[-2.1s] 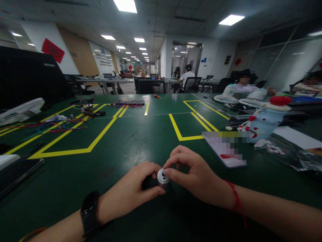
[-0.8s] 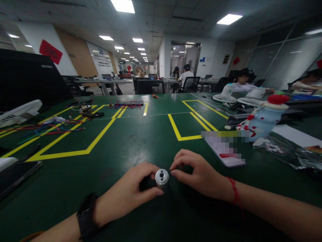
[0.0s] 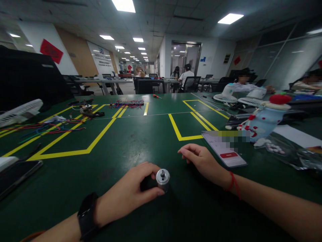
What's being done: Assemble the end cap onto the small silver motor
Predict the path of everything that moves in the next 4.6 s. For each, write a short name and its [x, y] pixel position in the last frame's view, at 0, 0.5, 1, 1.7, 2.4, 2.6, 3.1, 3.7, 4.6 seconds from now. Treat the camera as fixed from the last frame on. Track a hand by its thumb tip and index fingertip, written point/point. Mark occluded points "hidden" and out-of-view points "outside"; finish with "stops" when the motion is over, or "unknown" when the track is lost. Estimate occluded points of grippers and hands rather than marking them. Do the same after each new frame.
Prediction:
small metal end cap: [163, 173] [163, 173] [172, 172] [174, 184] [165, 167] [164, 169] [163, 174] [163, 168] [175, 182]
right hand: [183, 149]/[179, 153] [175, 166]/[172, 164] [175, 173]/[173, 171] [182, 159]/[179, 159] [169, 172]/[164, 168] [166, 173]/[161, 170] [181, 148]/[178, 154] [168, 168]/[166, 169] [180, 176]/[176, 172]

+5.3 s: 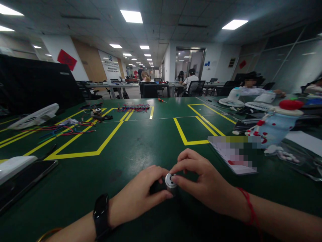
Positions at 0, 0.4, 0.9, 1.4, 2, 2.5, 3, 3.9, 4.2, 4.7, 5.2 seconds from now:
small metal end cap: [171, 175] [171, 177] [171, 176] [174, 166] [183, 187] [182, 186] [170, 177] [169, 177] [178, 168] [183, 187] [182, 189]
right hand: [175, 180]/[170, 177] [178, 179]/[171, 172] [180, 181]/[179, 182] [177, 171]/[174, 170] [190, 171]/[183, 166] [186, 190]/[182, 184] [175, 178]/[169, 175] [174, 181]/[170, 172] [181, 174]/[179, 172] [187, 175]/[181, 170] [186, 192]/[183, 187]

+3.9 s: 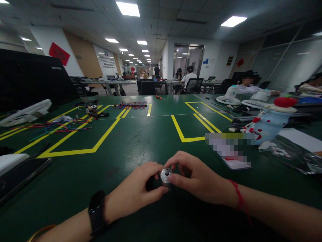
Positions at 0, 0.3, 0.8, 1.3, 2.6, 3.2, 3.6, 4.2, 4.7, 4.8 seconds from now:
small metal end cap: [167, 172] [175, 163] [180, 182] [179, 184] [164, 173] [172, 160] [179, 182] [181, 183] [167, 175] [167, 175]
right hand: [171, 176]/[167, 168] [178, 170]/[177, 168] [184, 170]/[178, 166] [183, 187]/[180, 182] [181, 160]/[179, 161] [175, 166]/[174, 165] [183, 186]/[180, 184] [186, 173]/[184, 168] [170, 178]/[167, 174] [170, 177]/[167, 173]

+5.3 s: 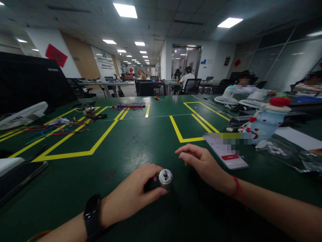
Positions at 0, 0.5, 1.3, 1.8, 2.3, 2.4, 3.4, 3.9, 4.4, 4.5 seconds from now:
small metal end cap: [166, 174] [166, 174] [177, 182] [178, 182] [177, 181] [174, 171] [165, 174] [165, 174] [180, 182] [178, 183]
right hand: [181, 155]/[176, 155] [179, 162]/[177, 164] [180, 184]/[178, 181] [193, 143]/[186, 149] [180, 185]/[177, 180] [176, 177]/[175, 173] [182, 156]/[180, 160] [171, 174]/[168, 168] [181, 183]/[178, 180] [183, 189]/[178, 185]

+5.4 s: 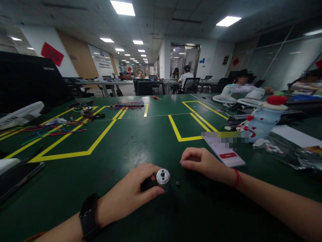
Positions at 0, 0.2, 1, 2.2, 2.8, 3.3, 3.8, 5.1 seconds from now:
small metal end cap: [178, 184] [175, 181] [163, 174] [166, 161] [177, 183] [177, 183] [166, 166] [164, 174]
right hand: [184, 166]/[181, 163] [179, 185]/[176, 180] [174, 161]/[172, 160] [170, 167]/[169, 165] [180, 173]/[177, 171] [180, 176]/[177, 173] [170, 169]/[169, 168] [177, 161]/[176, 163]

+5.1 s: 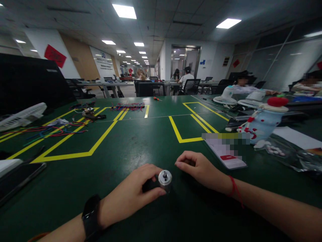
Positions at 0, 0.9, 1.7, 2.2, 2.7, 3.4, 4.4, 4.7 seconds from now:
small metal end cap: [165, 175] [177, 184] [177, 178] [165, 174] [166, 175] [167, 162] [178, 184] [176, 176]
right hand: [178, 162]/[177, 164] [180, 188]/[177, 186] [180, 181]/[178, 178] [170, 174]/[167, 172] [182, 151]/[181, 156] [170, 166]/[169, 165] [185, 155]/[183, 160] [178, 179]/[177, 175]

